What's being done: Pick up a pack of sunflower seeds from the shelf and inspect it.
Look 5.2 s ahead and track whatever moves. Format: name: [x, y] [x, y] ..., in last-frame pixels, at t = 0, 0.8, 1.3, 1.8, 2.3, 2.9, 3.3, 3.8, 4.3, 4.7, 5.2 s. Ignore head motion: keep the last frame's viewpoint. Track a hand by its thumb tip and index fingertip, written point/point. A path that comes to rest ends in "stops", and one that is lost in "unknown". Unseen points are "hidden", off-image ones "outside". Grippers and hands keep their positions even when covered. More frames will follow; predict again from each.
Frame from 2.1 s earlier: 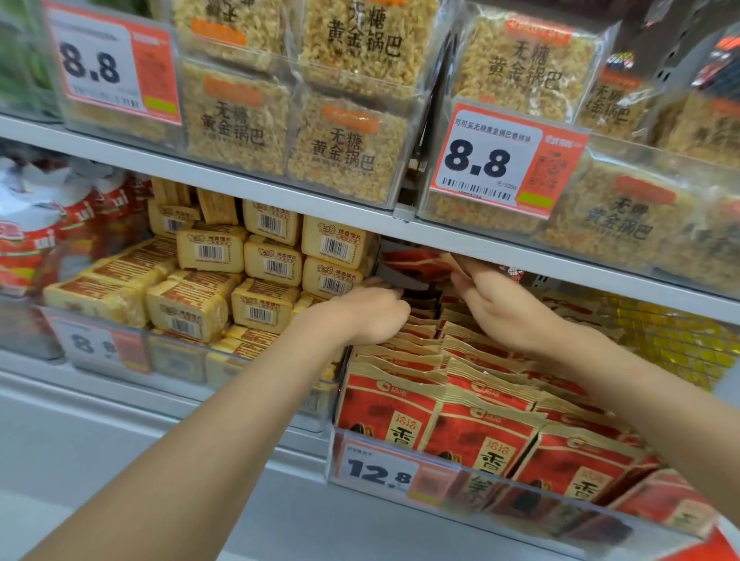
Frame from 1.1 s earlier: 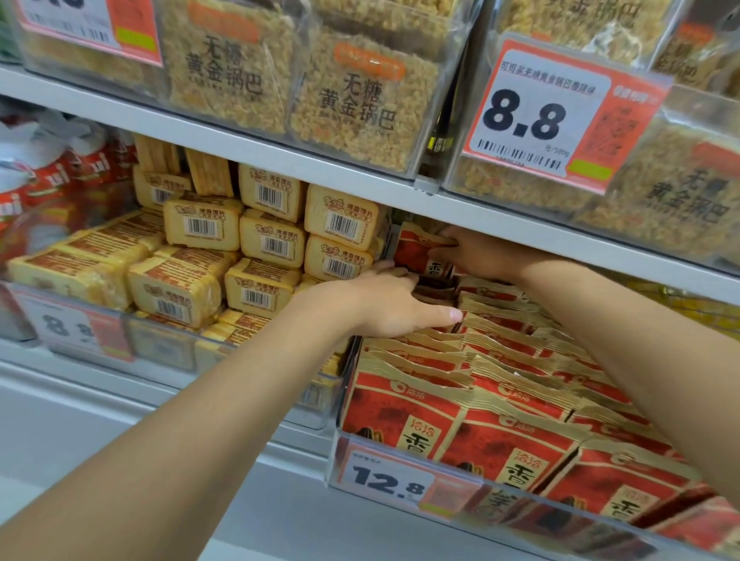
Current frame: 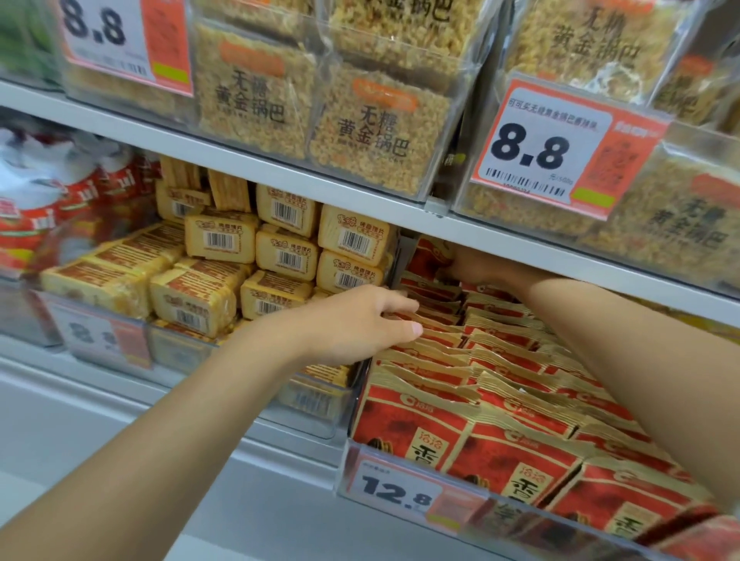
red sunflower seed pack: [506, 474] [506, 474] [506, 474] [506, 474] [506, 474] [506, 474] [506, 474] [517, 460] [569, 360] [572, 381] [587, 321]
left hand: [425, 327]/[427, 301] [409, 300]/[415, 300] [406, 296]/[414, 297] [403, 292]/[415, 297] [404, 297]/[417, 297] [384, 281]/[400, 283] [392, 275]/[415, 277] [480, 272]/[508, 278] [554, 281]/[565, 308] [547, 273]/[554, 346] [556, 265]/[525, 330]
right hand: [437, 273]/[433, 262] [440, 248]/[435, 247] unknown

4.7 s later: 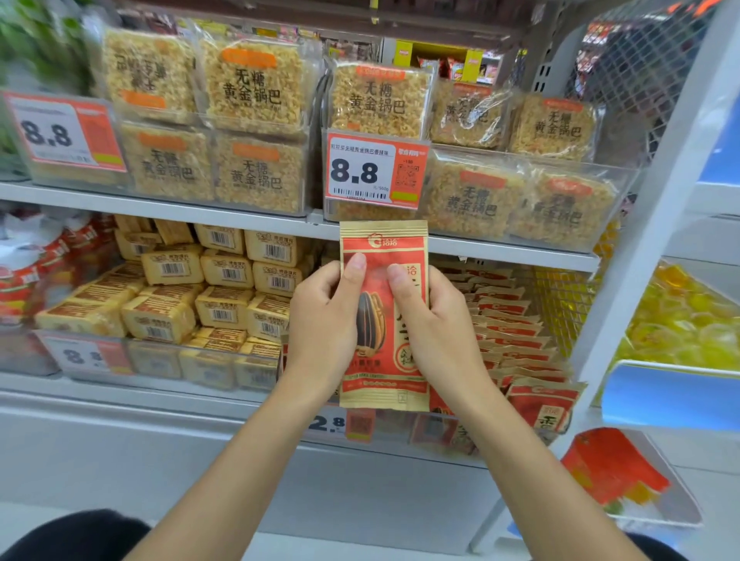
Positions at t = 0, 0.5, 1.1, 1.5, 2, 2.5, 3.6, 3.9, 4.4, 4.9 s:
red sunflower seed pack: [384, 315] [384, 277] [361, 245] [352, 261] [378, 314] [396, 306] [416, 307] [390, 358] [389, 392] [389, 392]
left hand: [358, 252]/[372, 296] [356, 247]/[362, 290] [366, 234]/[396, 243] [310, 234]/[342, 225] [366, 274]/[386, 270] [372, 278]/[402, 280] [349, 279]/[356, 266] [353, 293]/[370, 273] [365, 321]/[376, 317] [358, 315]/[366, 316]
right hand: [390, 268]/[378, 280] [380, 286]/[381, 263] [355, 300]/[364, 227] [356, 306]/[395, 238] [408, 269]/[396, 272] [443, 253]/[414, 262] [429, 280]/[428, 262] [393, 328]/[393, 334] [411, 311]/[407, 315] [393, 338]/[395, 337]

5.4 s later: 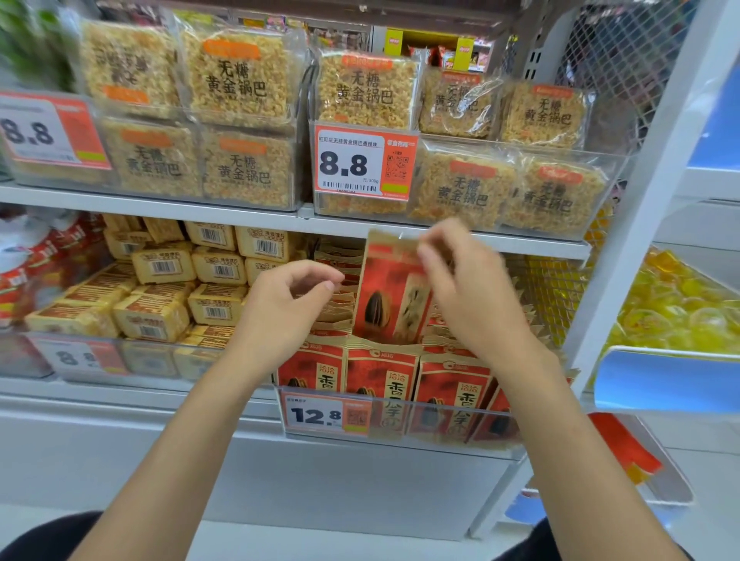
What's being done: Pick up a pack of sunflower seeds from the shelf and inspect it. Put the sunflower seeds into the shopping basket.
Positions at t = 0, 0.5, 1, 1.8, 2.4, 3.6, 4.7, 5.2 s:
red sunflower seed pack: [394, 289] [390, 255] [344, 327] [348, 332] [346, 316] [344, 293] outside outside
left hand: [330, 282]/[348, 278] [355, 238]/[367, 256] [335, 239]/[354, 264] [334, 246]/[357, 263] [338, 229]/[351, 268] [329, 238]/[348, 275] outside unknown
right hand: [417, 246]/[412, 252] [443, 203]/[440, 202] [381, 251]/[371, 267] [393, 259]/[391, 255] [397, 265]/[401, 255] [345, 306]/[351, 273] outside outside

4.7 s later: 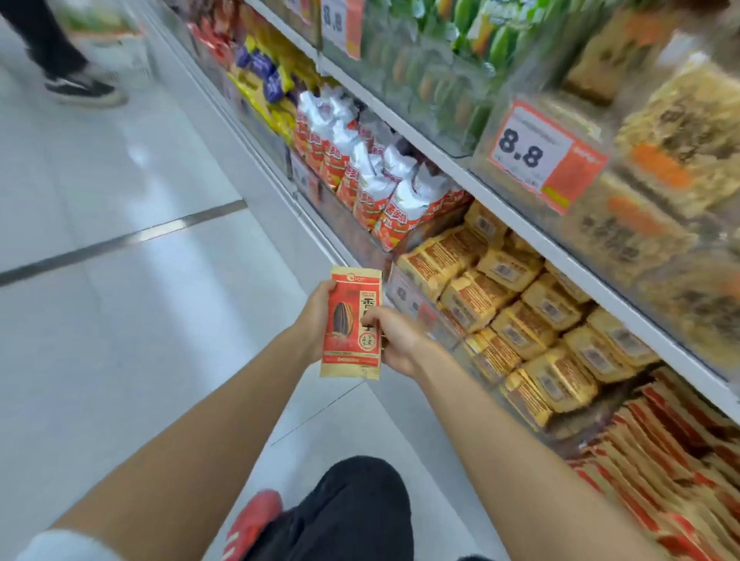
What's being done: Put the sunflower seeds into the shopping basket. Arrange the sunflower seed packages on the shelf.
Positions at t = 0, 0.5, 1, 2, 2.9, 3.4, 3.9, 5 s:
red sunflower seed pack: [353, 323] [159, 289] outside hidden outside outside outside hidden
left hand: [333, 284]/[363, 303] [128, 282]/[148, 284] outside unknown
right hand: [362, 329]/[353, 319] [188, 286]/[167, 285] outside unknown

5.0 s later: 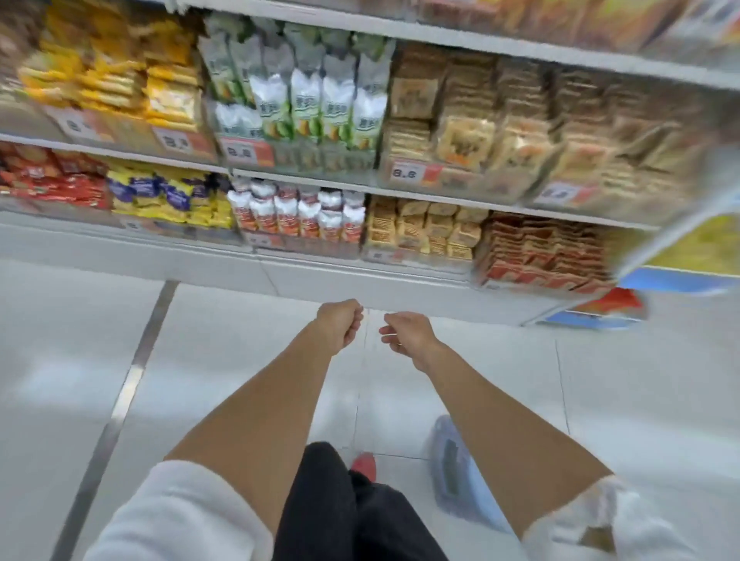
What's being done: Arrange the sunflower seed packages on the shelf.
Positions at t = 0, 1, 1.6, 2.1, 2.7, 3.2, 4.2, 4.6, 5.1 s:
red sunflower seed pack: hidden hidden [532, 259] [532, 259] [532, 259] [551, 246] [532, 250] [541, 251] [553, 248]
left hand: [360, 312]/[361, 315] [512, 241]/[519, 243] [512, 227]/[513, 241] [518, 237]/[523, 243] [526, 237]/[528, 239] [550, 214]/[549, 220] [526, 222]/[525, 231] [543, 232]/[539, 232] [544, 236]/[535, 225]
right hand: [386, 322]/[384, 324] [545, 253]/[542, 254] [543, 234]/[534, 234] [546, 249]/[535, 243] [539, 248]/[534, 246] [571, 217]/[580, 204] [539, 240]/[538, 238] [549, 239]/[546, 234] [552, 253]/[555, 237]

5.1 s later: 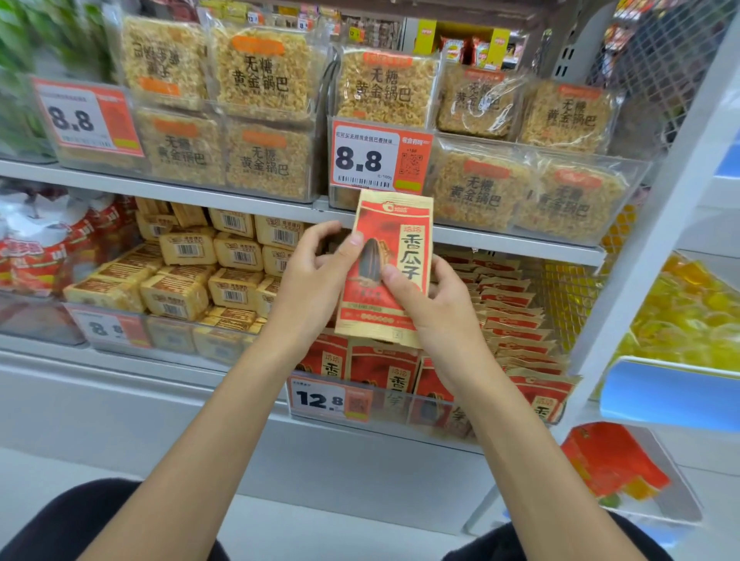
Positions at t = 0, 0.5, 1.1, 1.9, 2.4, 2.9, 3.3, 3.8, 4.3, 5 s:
red sunflower seed pack: [386, 268] [381, 244] [371, 273] [392, 246] [411, 263] [393, 306] [388, 333] [388, 333] [388, 333] hidden
red sunflower seed pack: hidden hidden hidden hidden hidden hidden hidden [394, 314] [391, 283] [367, 284]
left hand: [358, 236]/[350, 228] [385, 213]/[430, 230] [342, 235]/[382, 245] [384, 252]/[365, 200] [383, 264]/[396, 237] [375, 299]/[381, 287] [384, 299]/[386, 305] [378, 310]/[382, 317] [360, 249]/[371, 248] [354, 218]/[372, 248]
right hand: [380, 273]/[395, 252] [365, 290]/[391, 210] [393, 266]/[400, 230] [407, 228]/[377, 227] [422, 244]/[422, 228] [404, 282]/[403, 272] [404, 303]/[398, 306] [398, 316]/[400, 312] [406, 252]/[406, 260] [396, 240]/[376, 275]

